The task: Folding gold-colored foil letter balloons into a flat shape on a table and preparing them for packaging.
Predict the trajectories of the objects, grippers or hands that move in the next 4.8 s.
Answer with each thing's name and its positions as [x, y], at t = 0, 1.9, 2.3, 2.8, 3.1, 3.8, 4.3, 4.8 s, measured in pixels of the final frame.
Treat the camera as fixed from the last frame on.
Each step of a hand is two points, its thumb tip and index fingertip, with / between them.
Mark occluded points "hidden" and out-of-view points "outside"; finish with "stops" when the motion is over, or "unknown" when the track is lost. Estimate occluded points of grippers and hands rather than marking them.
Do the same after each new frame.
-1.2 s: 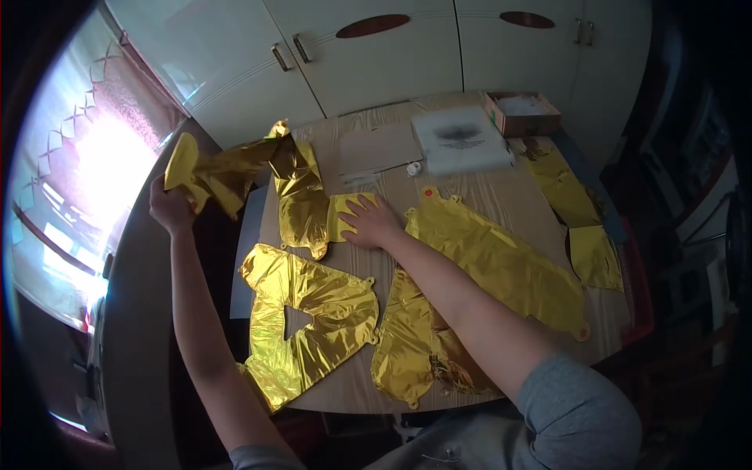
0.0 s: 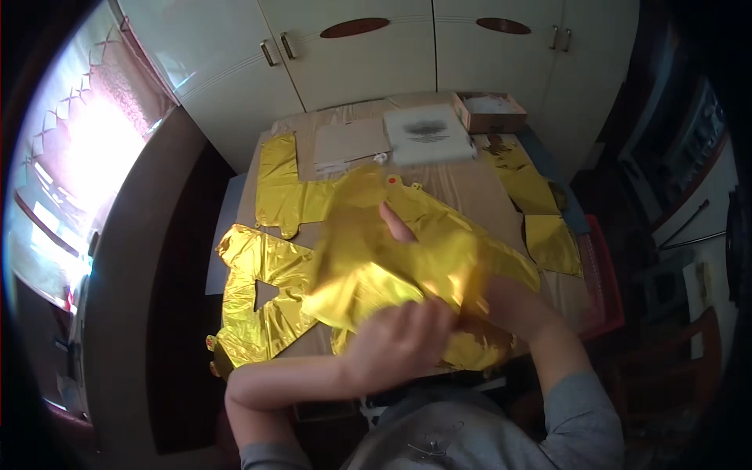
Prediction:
gold foil letter balloon with short arms: [394, 258] [434, 290] [430, 298] stops
left hand: [433, 327]/[434, 311] [403, 272]/[398, 239] [393, 265]/[390, 236] [402, 271]/[398, 233] [406, 274]/[402, 238] [407, 276]/[397, 241] [404, 274]/[390, 244] [409, 268]/[397, 235]
right hand: [388, 202]/[359, 218] [441, 246]/[439, 219] [455, 256]/[449, 236] [453, 260]/[447, 243] stops

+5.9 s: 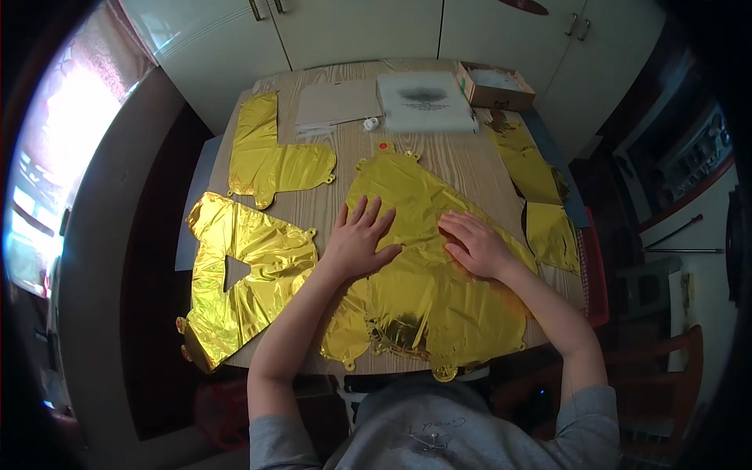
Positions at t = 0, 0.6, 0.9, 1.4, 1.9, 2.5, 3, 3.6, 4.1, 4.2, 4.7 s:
right hand: [448, 245]/[442, 224] [448, 246]/[438, 231] [448, 247]/[437, 234] [460, 231]/[464, 204] [460, 214]/[458, 216] [452, 242]/[444, 234] [443, 241]/[436, 222] [442, 250]/[435, 224] [438, 254]/[430, 216] [437, 257]/[430, 211] [438, 266]/[426, 201]

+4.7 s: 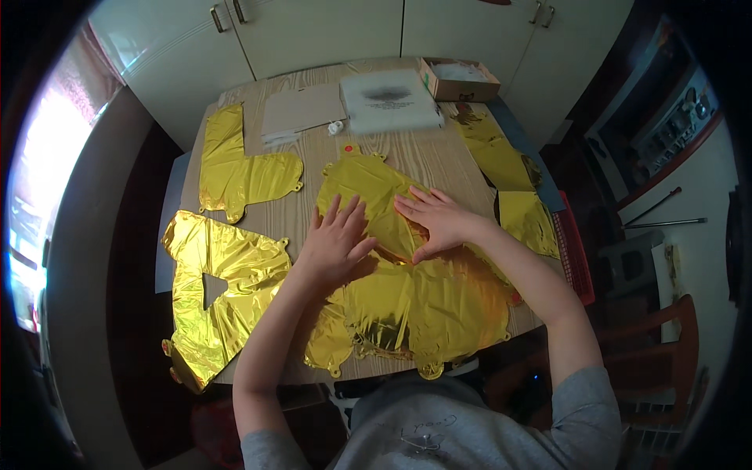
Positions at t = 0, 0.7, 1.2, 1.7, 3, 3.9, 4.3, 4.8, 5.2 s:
gold foil letter balloon with short arms: [398, 287] [401, 288] [401, 288] [401, 288] [416, 299] [407, 294] [391, 292] stops
left hand: [371, 241]/[360, 204] [392, 247]/[404, 219] [401, 256]/[403, 213] [400, 255]/[404, 212] [398, 254]/[409, 221] [398, 263]/[411, 221] [401, 266]/[412, 221] stops

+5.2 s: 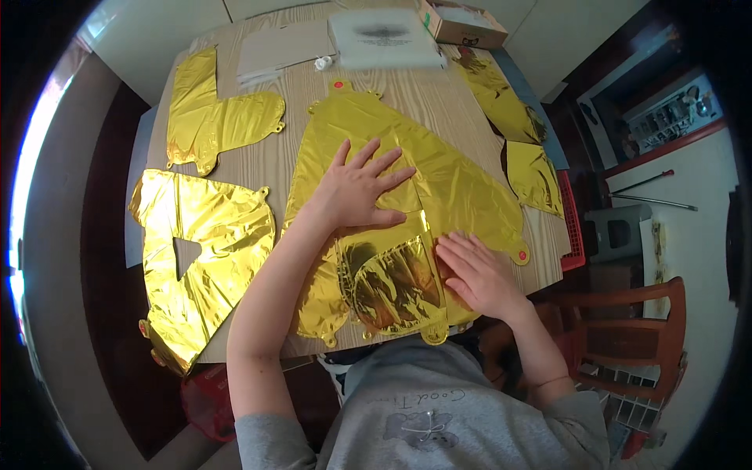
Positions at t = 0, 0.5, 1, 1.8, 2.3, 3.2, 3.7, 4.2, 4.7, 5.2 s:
gold foil letter balloon with short arms: [385, 250] [387, 252] [387, 253] [401, 253] [410, 264] stops
gold foil letter balloon with rounded foot: [458, 308] [458, 308] [458, 308] [458, 308] [458, 308] [458, 308] [458, 308] [473, 288] [424, 292] [426, 294]
right hand: [447, 281]/[439, 246] [436, 290]/[424, 257] [439, 310]/[417, 255] [434, 319]/[414, 262] [432, 292]/[423, 249] [437, 321]/[422, 263] [485, 336]/[481, 324] [458, 331]/[465, 329] [432, 341]/[432, 336] [435, 291]/[433, 260]

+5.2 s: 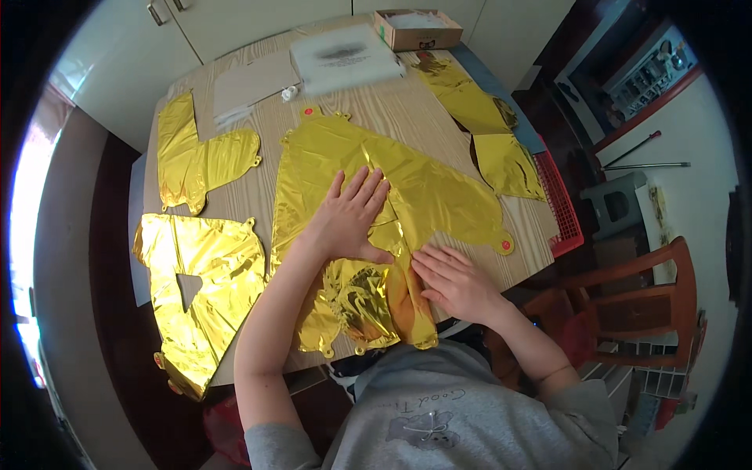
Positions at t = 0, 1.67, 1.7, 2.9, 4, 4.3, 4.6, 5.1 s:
gold foil V balloon: [414, 190] [414, 190] [414, 190] [414, 190] [414, 190] [414, 190] [415, 165] [427, 154]
right hand: [424, 292]/[417, 263] [422, 306]/[414, 265] [422, 306]/[414, 264] [443, 321]/[432, 313] [422, 236]/[413, 196] [441, 219]/[444, 184] [470, 207]/[479, 174] [485, 206]/[487, 174]

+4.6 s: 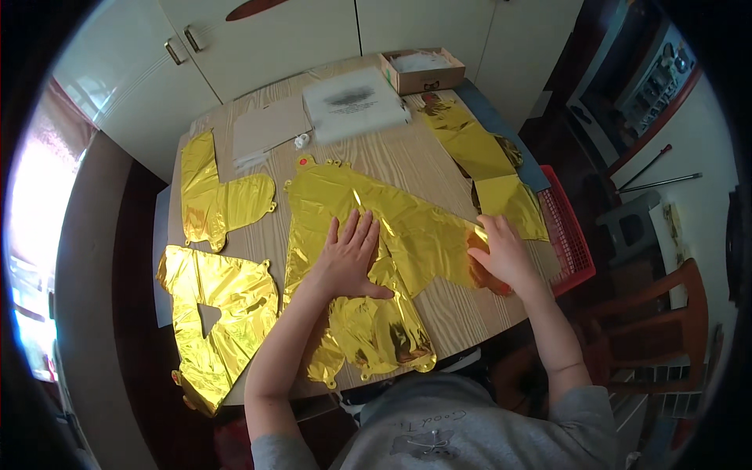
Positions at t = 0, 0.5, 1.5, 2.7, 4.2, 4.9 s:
gold foil V balloon: [404, 223] [408, 223] [368, 248] [372, 270] [367, 250] [370, 247]
right hand: [472, 250]/[481, 218] [483, 250]/[485, 219] [359, 326]/[357, 312] [421, 279]/[404, 267] [423, 294]/[419, 282] [422, 289]/[427, 285]

